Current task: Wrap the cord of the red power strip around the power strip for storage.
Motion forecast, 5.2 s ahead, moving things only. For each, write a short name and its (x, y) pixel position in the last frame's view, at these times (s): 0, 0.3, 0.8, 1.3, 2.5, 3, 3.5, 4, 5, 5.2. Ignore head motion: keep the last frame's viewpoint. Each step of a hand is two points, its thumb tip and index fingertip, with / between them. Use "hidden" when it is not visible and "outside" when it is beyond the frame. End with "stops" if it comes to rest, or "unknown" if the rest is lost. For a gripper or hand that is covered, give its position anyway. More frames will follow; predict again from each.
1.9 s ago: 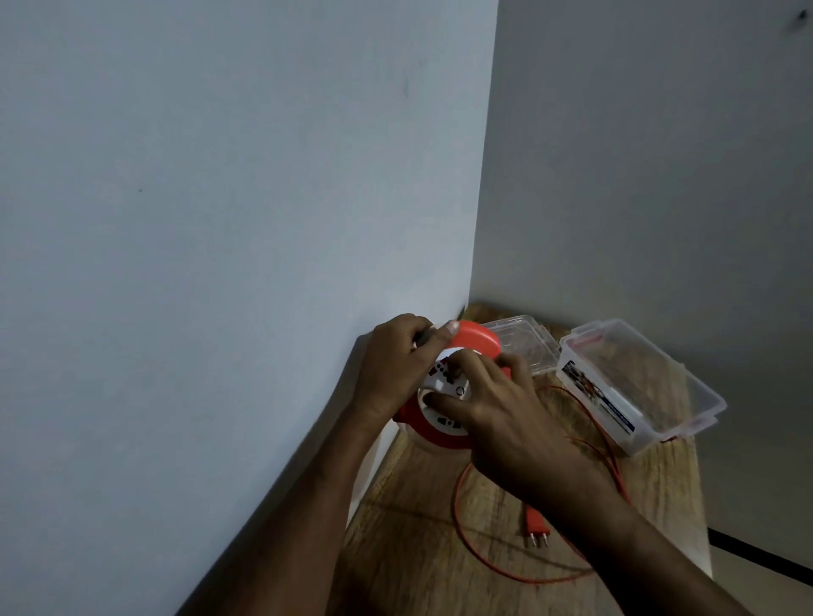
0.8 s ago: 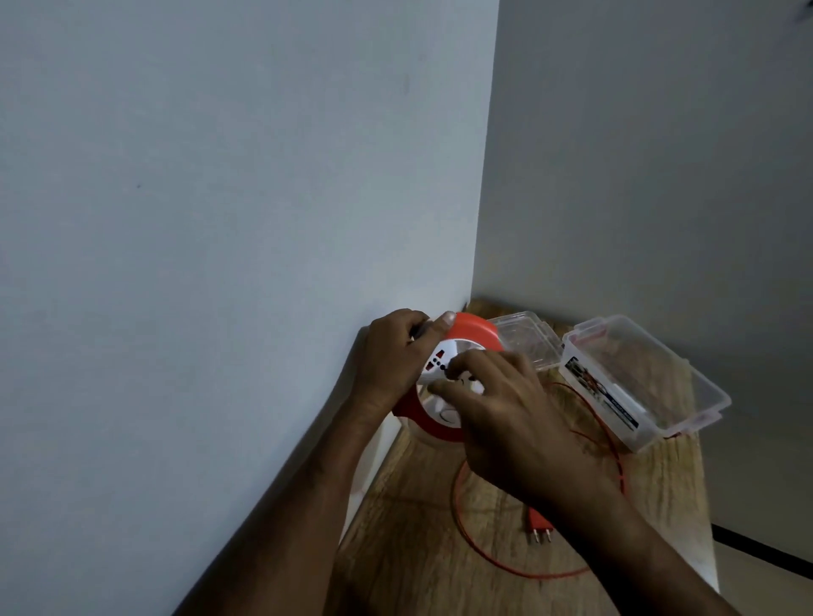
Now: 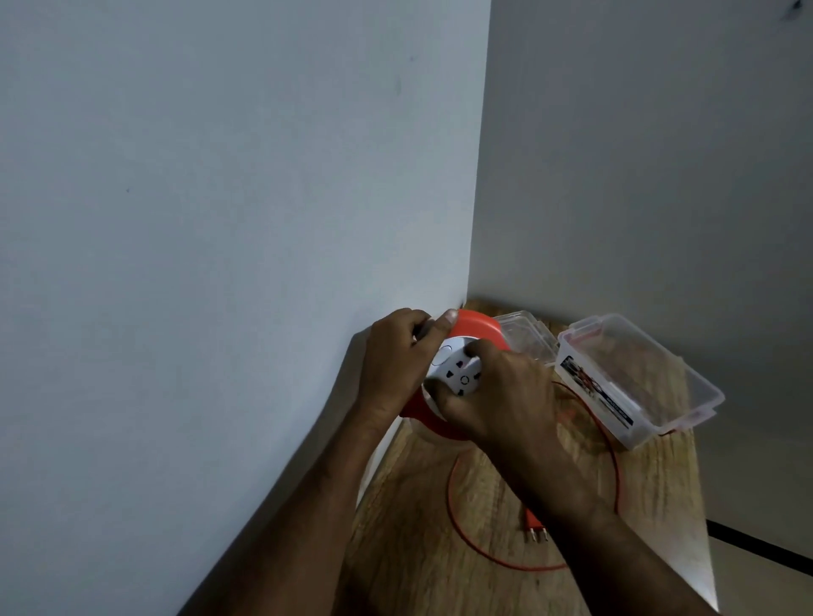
right hand: (427, 385)/(461, 348) (455, 415)/(443, 365) (452, 437)/(431, 378) (421, 398)/(453, 355) (429, 405)/(457, 363) (450, 438)/(426, 391) (421, 395)/(454, 358) (468, 442)/(431, 393) (452, 420)/(439, 376) (474, 437)/(431, 387)

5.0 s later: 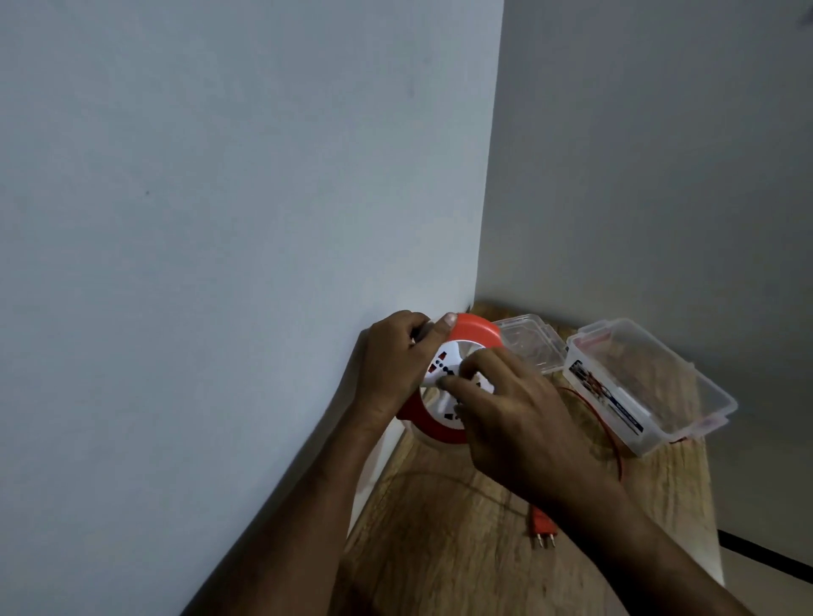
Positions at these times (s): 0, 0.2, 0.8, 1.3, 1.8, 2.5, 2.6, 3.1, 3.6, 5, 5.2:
left hand: (446, 314)/(433, 338) (450, 313)/(435, 339) (459, 317)/(441, 341) (448, 314)/(435, 334) (465, 323)/(445, 344) (447, 316)/(433, 338) (446, 311)/(432, 334) (463, 320)/(446, 342) (460, 312)/(445, 336) (470, 325)/(446, 347) (470, 327)/(448, 349)
right hand: (458, 420)/(446, 377) (480, 438)/(438, 387) (449, 427)/(451, 367) (452, 419)/(446, 372) (456, 449)/(431, 395) (447, 409)/(457, 367) (466, 424)/(447, 375) (454, 446)/(436, 387) (434, 407)/(467, 362) (453, 451)/(440, 397) (453, 453)/(442, 394)

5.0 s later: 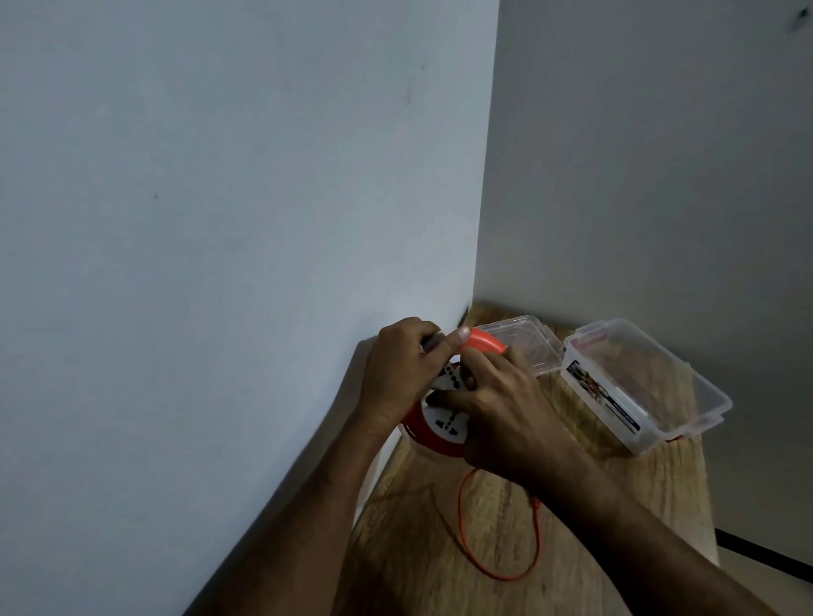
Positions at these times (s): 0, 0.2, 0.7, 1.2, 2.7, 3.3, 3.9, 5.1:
red and white round power strip: (457, 392) (458, 394) (467, 373) (456, 372) (460, 374) (459, 383) (467, 374) (460, 375)
left hand: (466, 327)/(443, 348) (466, 329)/(445, 350) (447, 310)/(437, 342) (438, 310)/(427, 343) (441, 307)/(431, 333) (453, 317)/(440, 336) (446, 310)/(438, 340) (451, 307)/(439, 330)
right hand: (450, 450)/(438, 398) (451, 453)/(439, 394) (439, 389)/(464, 344) (467, 418)/(451, 367) (473, 428)/(454, 367) (458, 439)/(446, 382) (436, 381)/(473, 343) (459, 420)/(447, 365)

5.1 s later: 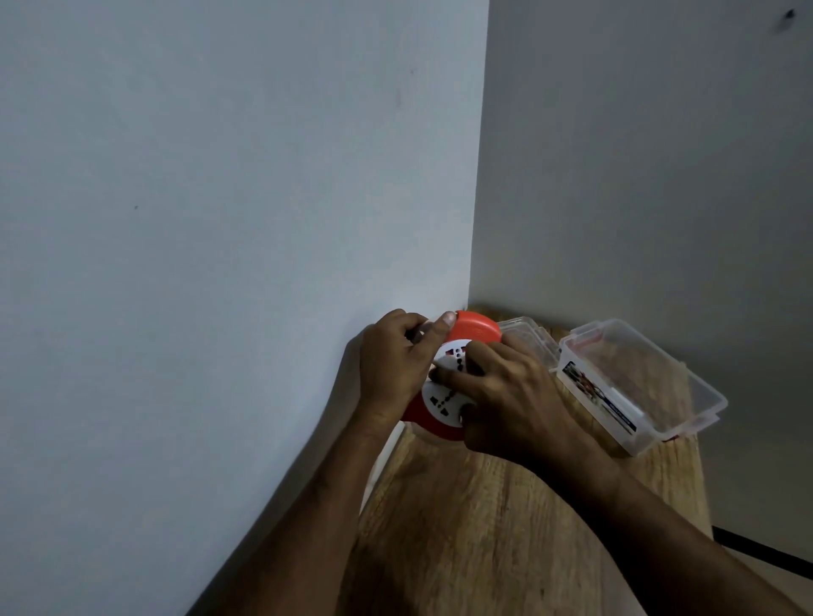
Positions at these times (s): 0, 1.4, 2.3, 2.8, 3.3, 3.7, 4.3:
red and white round power strip: (456, 377) (458, 383) (433, 493) (427, 510) (422, 516) (423, 516) (418, 507)
left hand: (447, 310)/(435, 333) (418, 330)/(424, 362) (413, 469)/(399, 450) (407, 488)/(392, 468) (404, 493)/(391, 470) (407, 491)/(392, 470) (431, 458)/(416, 442)
right hand: (456, 422)/(443, 368) (484, 371)/(491, 342) (450, 467)/(457, 447) (445, 482)/(454, 463) (442, 492)/(453, 479) (444, 495)/(454, 480) (480, 479)/(491, 456)

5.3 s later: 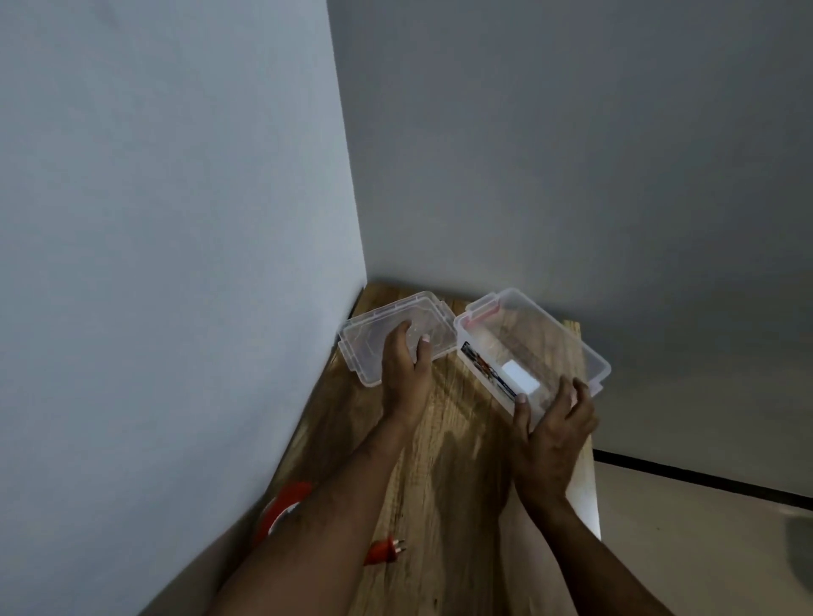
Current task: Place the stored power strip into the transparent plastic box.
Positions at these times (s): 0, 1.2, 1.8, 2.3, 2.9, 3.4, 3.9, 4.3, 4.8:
red and white round power strip: (300, 523) (300, 523) (300, 523) (300, 523) (300, 523) (300, 523) (301, 553) (301, 550) (285, 553)
transparent plastic box: (528, 357) (514, 368) (488, 461) (487, 481) stops
left hand: (425, 337)/(412, 320) (446, 335)/(449, 330) (413, 463)/(405, 445) (416, 489)/(403, 468) (354, 464)/(329, 442) (259, 500)/(234, 479) (250, 542)/(231, 521) (260, 557)/(235, 534) (249, 556)/(230, 528)
right hand: (524, 398)/(563, 381) (554, 415)/(599, 383) (564, 514)/(588, 455) (567, 542)/(593, 481) (511, 495)/(558, 439) (367, 520)/(392, 452) (316, 541)/(335, 490) (309, 535)/(334, 502) (290, 534)/(309, 494)

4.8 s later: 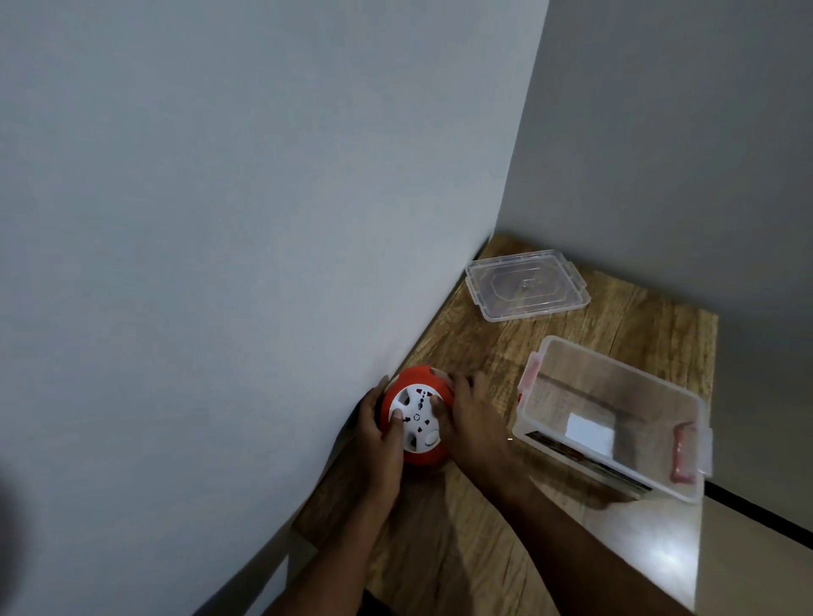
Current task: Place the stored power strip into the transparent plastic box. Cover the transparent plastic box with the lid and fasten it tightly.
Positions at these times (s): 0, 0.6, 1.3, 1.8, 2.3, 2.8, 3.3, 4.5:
red and white round power strip: (417, 417) (447, 365) (608, 389) (598, 418) (593, 415) stops
left hand: (399, 403)/(384, 380) (428, 348)/(404, 324) (594, 367)/(584, 330) (581, 410)/(588, 356) (575, 404)/(582, 358) (518, 297)/(511, 274) (489, 277)/(475, 266) (479, 271)/(476, 253)
right hand: (433, 397)/(448, 375) (471, 345)/(489, 312) (647, 381)/(663, 359) (629, 416)/(635, 406) (622, 411)/(632, 406) (606, 296)/(620, 283) (575, 260)/(592, 257) (575, 257)/(570, 251)

